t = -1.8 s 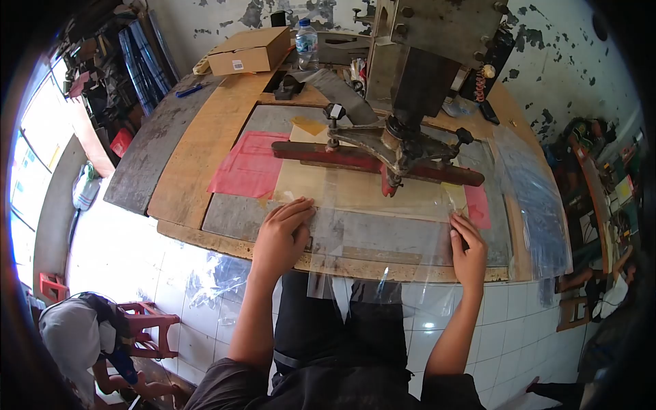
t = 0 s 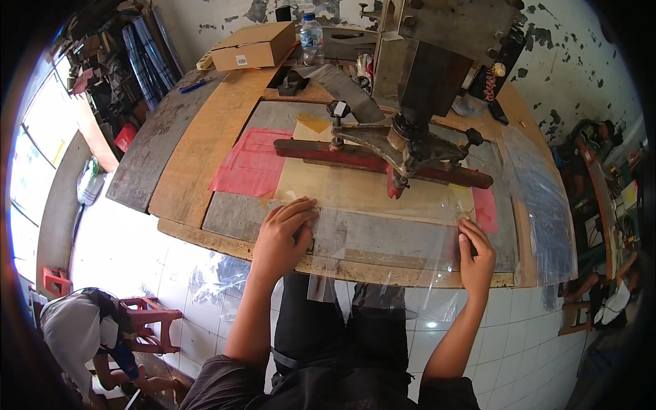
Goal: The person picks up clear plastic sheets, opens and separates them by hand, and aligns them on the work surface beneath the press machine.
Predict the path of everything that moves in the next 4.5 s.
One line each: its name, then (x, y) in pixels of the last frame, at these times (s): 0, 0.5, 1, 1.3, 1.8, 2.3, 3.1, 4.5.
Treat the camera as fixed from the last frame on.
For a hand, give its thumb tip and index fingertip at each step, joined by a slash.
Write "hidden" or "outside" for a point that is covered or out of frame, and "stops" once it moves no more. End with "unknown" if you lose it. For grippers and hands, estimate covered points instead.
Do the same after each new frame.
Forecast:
clear plastic sheet: (384, 244) (384, 244) (385, 244) (384, 246) (388, 248) (386, 261) (383, 262) (371, 265)

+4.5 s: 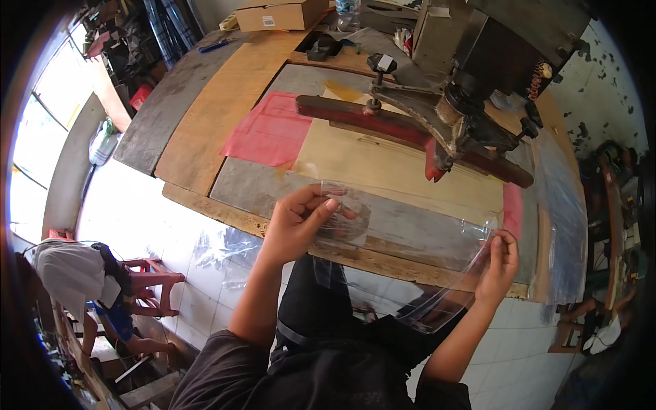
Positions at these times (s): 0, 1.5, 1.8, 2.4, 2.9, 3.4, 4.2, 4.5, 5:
clear plastic sheet: (395, 256) (397, 257) (398, 255) (398, 256) (395, 258) (405, 275) (428, 292) (419, 295) (406, 277)
left hand: (333, 200)/(341, 194) (334, 201)/(340, 189) (334, 201)/(340, 184) (334, 200)/(338, 182) (316, 195)/(320, 190) (308, 244)/(309, 230) (333, 285)/(350, 261) (335, 264)/(344, 257) (340, 220)/(353, 210)
right hand: (496, 238)/(494, 234) (495, 236)/(493, 233) (496, 236)/(493, 232) (495, 237)/(491, 233) (493, 240)/(486, 227) (498, 278)/(487, 260) (528, 292)/(521, 281) (520, 290)/(509, 287) (502, 258)/(488, 258)

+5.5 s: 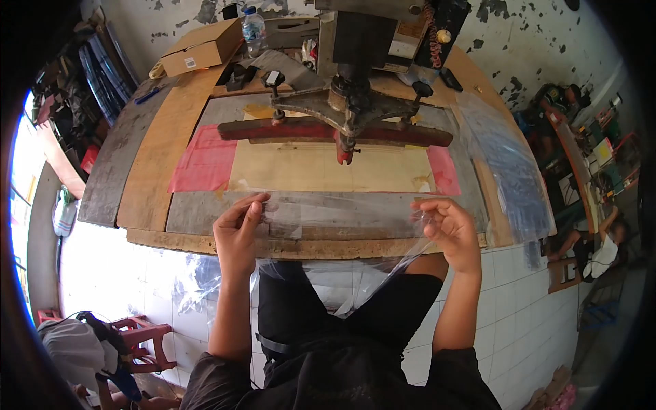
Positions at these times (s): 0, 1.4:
left hand: (255, 201)/(263, 196) (281, 225)/(283, 211)
right hand: (428, 222)/(422, 213) (422, 202)/(419, 203)

